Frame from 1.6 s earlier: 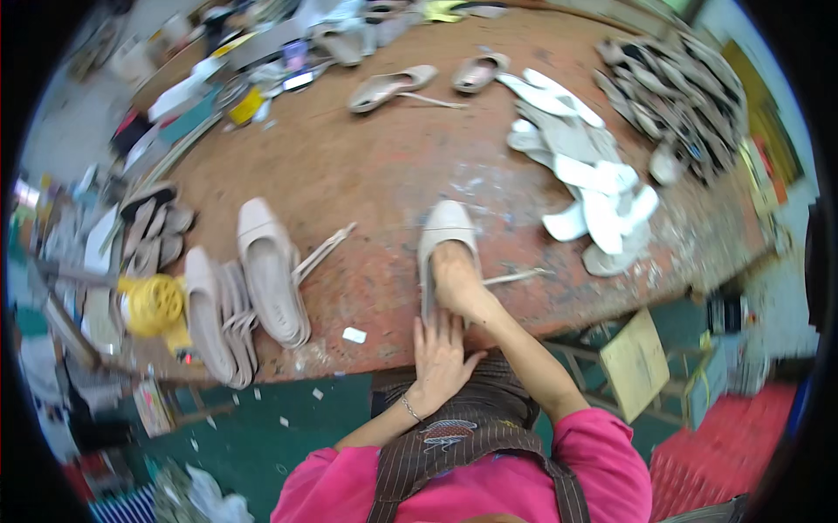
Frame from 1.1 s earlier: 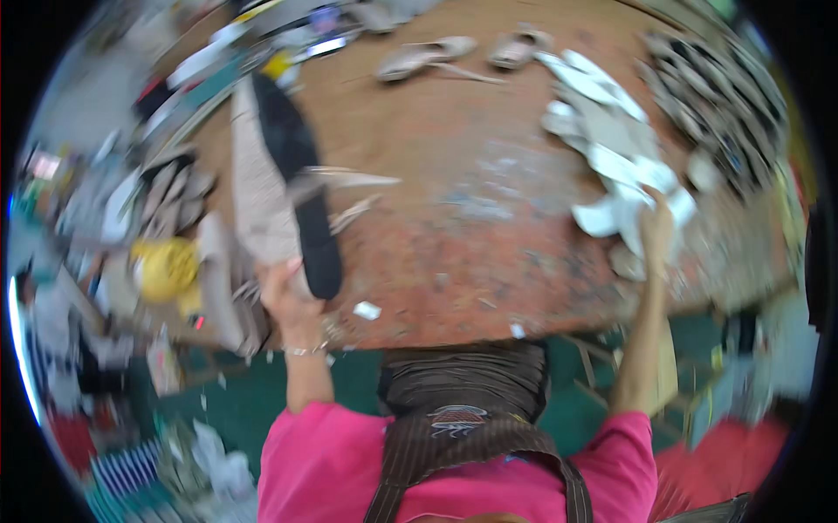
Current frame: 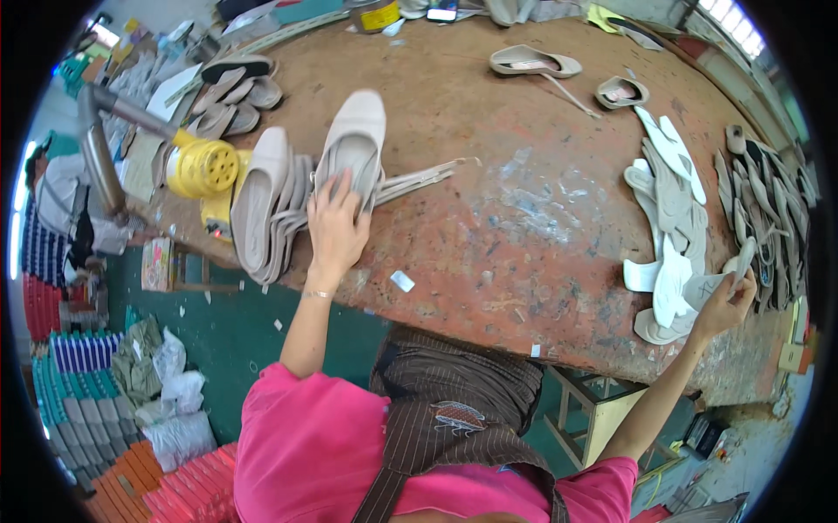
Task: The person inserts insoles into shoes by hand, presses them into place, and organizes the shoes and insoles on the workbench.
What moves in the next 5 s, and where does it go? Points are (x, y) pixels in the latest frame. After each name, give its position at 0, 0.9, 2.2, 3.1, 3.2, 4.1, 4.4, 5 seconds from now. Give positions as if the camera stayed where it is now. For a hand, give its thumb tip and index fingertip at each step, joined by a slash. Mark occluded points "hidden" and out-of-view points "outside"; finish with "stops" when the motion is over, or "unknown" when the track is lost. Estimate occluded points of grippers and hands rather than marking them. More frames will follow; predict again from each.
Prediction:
beige slingback shoe: (351, 154) (399, 192) stops
beige slingback shoe: (622, 93) (622, 93) (493, 296) (509, 274) (516, 275) (529, 272) (525, 270) (521, 251)
beige insole with white underside: (736, 268) (585, 308) (491, 297) (509, 274) (515, 275) (528, 282) (525, 275) (513, 260)
left hand: (357, 209)/(346, 203) (548, 146)/(551, 110) (438, 285)/(427, 260) (456, 305)/(444, 310) (464, 314)/(451, 318) (490, 364)/(503, 338) (489, 362)/(503, 336) (505, 322)/(504, 305)
right hand: (732, 269)/(733, 280) (596, 283)/(582, 271) (459, 297)/(454, 283) (550, 260)/(557, 248) (552, 255)/(559, 243) (505, 289)/(514, 258) (512, 294)/(521, 268) (538, 284)/(536, 271)

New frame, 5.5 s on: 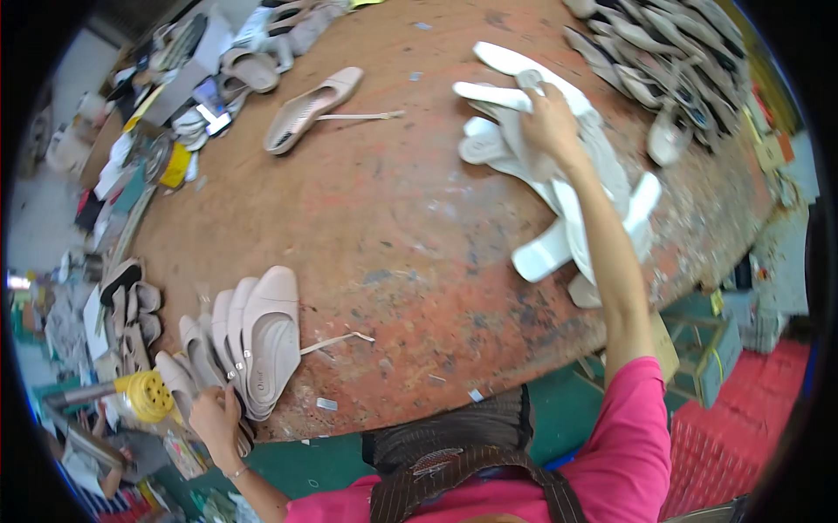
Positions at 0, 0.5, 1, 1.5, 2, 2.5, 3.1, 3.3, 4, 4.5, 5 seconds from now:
beige slingback shoe: (312, 110) (316, 111) (395, 372) (403, 381) (400, 380) (402, 375) (420, 351) (425, 343) (419, 343) (406, 340) (217, 360)
beige insole with white underside: (206, 366) (211, 382) (211, 382) (211, 382) (211, 382) (211, 382) (211, 382) (211, 382) (211, 382) (211, 382) hidden
beige insole with white underside: (540, 115) (617, 88) (536, 295) (400, 383) (400, 381) (403, 376) (428, 393) (427, 355) (426, 348) (411, 347) hidden
left hand: (215, 387)/(209, 394) (307, 136)/(305, 130) (377, 413)/(381, 401) (355, 402)/(334, 383) (353, 388)/(340, 380) (340, 381)/(341, 384) (449, 433)/(438, 412) (449, 429)/(441, 404) (446, 424)/(442, 402) (441, 400)/(419, 376) (256, 378)/(235, 369)
right hand: (519, 108)/(522, 90) (639, 108)/(637, 83) (527, 307)/(531, 247) (403, 393)/(375, 382) (385, 394)/(366, 387) (400, 399)/(379, 384) (430, 407)/(423, 400) (415, 365)/(407, 347) (421, 369)/(414, 332) (399, 370)/(387, 352) (632, 174)/(646, 160)

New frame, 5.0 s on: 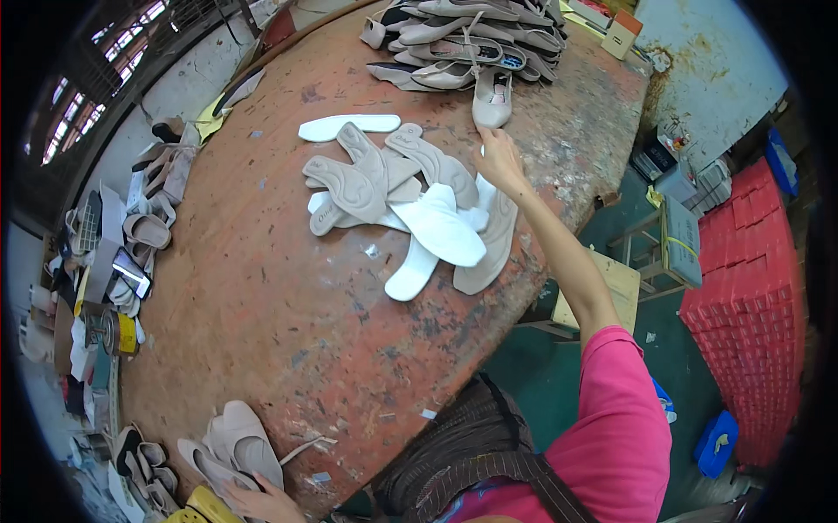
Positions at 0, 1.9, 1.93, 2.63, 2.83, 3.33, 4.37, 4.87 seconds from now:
wooden stool: (602, 295) (602, 295) (602, 295) (602, 295) (588, 291) (597, 353) (652, 348) hidden
left hand: (258, 476)/(238, 476) (337, 440)/(316, 426) (336, 441)/(314, 427) (315, 434)/(296, 421) (332, 417)/(306, 402) (476, 277)/(471, 244) (496, 309)/(484, 283) (466, 199)/(467, 208)
right hand: (467, 151)/(475, 130) (482, 293)/(492, 272) (480, 293)/(488, 273) (577, 320)/(573, 324) (590, 316)/(578, 317) (609, 381)/(601, 370) (642, 262)/(638, 260) (603, 74)/(597, 86)

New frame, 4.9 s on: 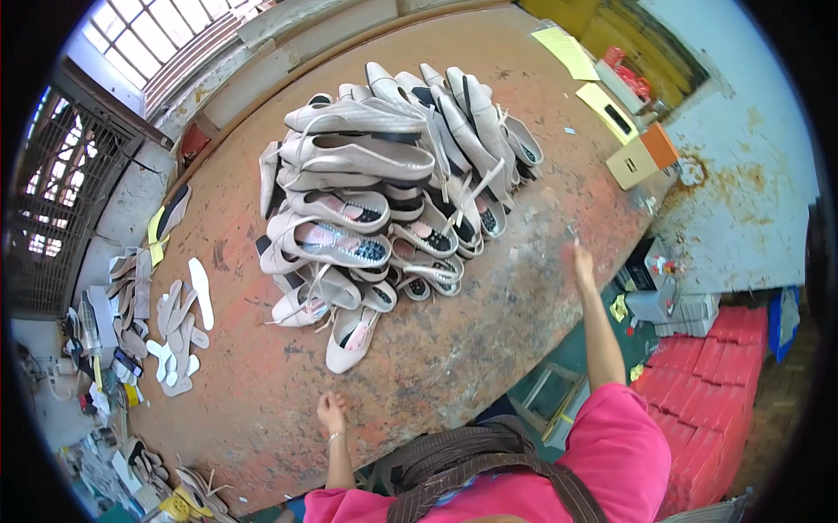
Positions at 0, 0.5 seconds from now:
left hand: (331, 393)/(335, 393) (270, 333)/(267, 329)
right hand: (574, 241)/(562, 247) (518, 117)/(509, 130)

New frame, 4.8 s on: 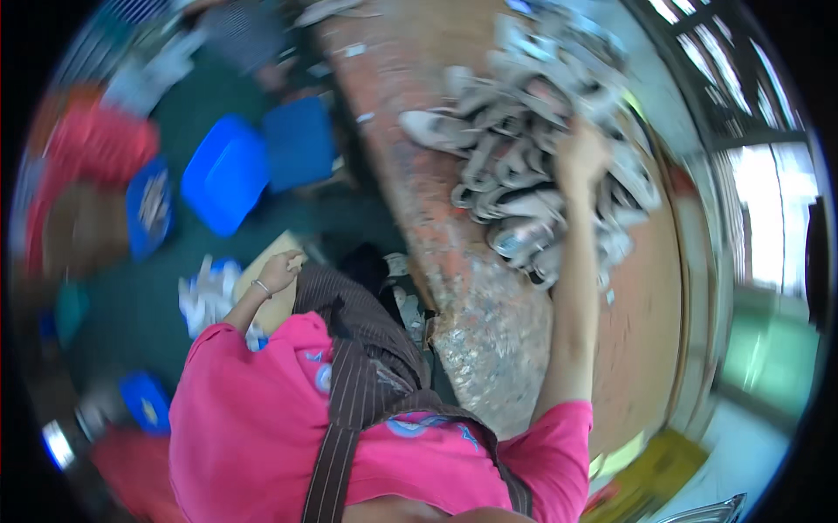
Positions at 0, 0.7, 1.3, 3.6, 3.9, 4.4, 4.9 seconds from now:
pair of beige slingback shoes: (583, 118) (544, 105) hidden hidden hidden hidden hidden
wooden stool: (272, 277) (272, 277) (295, 277) (279, 278) stops
blue plastic basin: (213, 298) (213, 298) (213, 298) (208, 376) (324, 493) (574, 241) (605, 347)
large heap of insoles: (212, 298) (212, 298) (212, 298) (205, 383) (331, 504) (482, 371) (582, 235)
left hand: (300, 270)/(301, 252) (303, 332)/(303, 331) (304, 300)/(306, 312) (251, 341)/(266, 339) (339, 381)/(344, 392) (539, 289)/(535, 315) (541, 296)/(522, 322)
right hand: (576, 139)/(577, 127) (491, 124)/(493, 110) (239, 197)/(241, 202) (169, 311)/(173, 316) (209, 415)/(215, 452) (528, 154)/(569, 146) (551, 290)/(614, 289)

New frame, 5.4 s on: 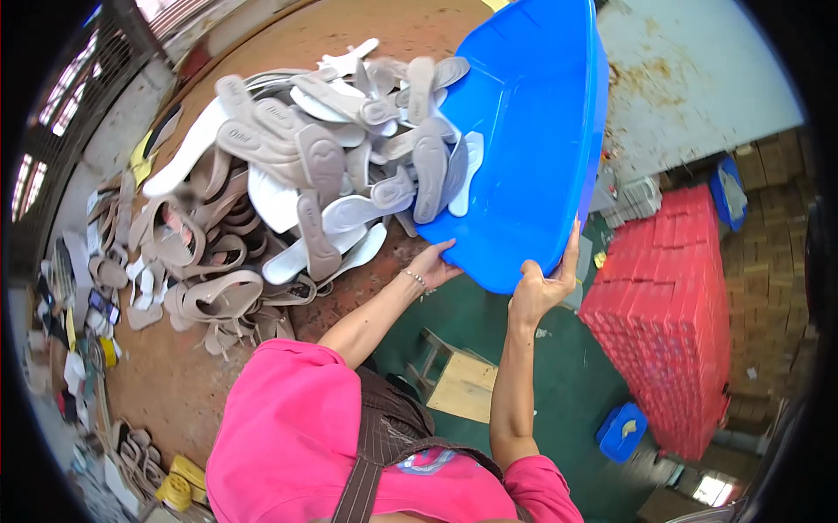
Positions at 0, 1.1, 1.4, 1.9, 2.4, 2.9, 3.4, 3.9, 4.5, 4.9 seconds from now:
wooden stool: (465, 387) (465, 387) (465, 387) (465, 387) (465, 387) (465, 387) (461, 375) (502, 395) (491, 389) (451, 382)
blue plastic basin: (517, 144) (542, 105) (570, 192) (514, 354) (431, 462) (401, 469) stops
white insole: (525, 419) (525, 419) (525, 419) (525, 419) (525, 419) (525, 419) (525, 419) (526, 419) (516, 416) (543, 394)
left hand: (457, 239)/(467, 241) (475, 217)/(475, 204) (493, 259)/(491, 232) (503, 366)/(507, 340) (499, 453)/(515, 431) (407, 376)/(415, 360) (449, 377)/(452, 358) (480, 404)/(478, 378) (477, 412)/(480, 389) (484, 416)/(489, 392)
right hand: (532, 266)/(571, 215) (599, 355)/(671, 323) (583, 407)/(648, 396) (494, 459)/(510, 453) (423, 504)/(421, 497) (413, 467)/(413, 464) (465, 464)/(464, 460) (503, 430)/(503, 427) (499, 420)/(499, 414) (538, 394)/(536, 391)

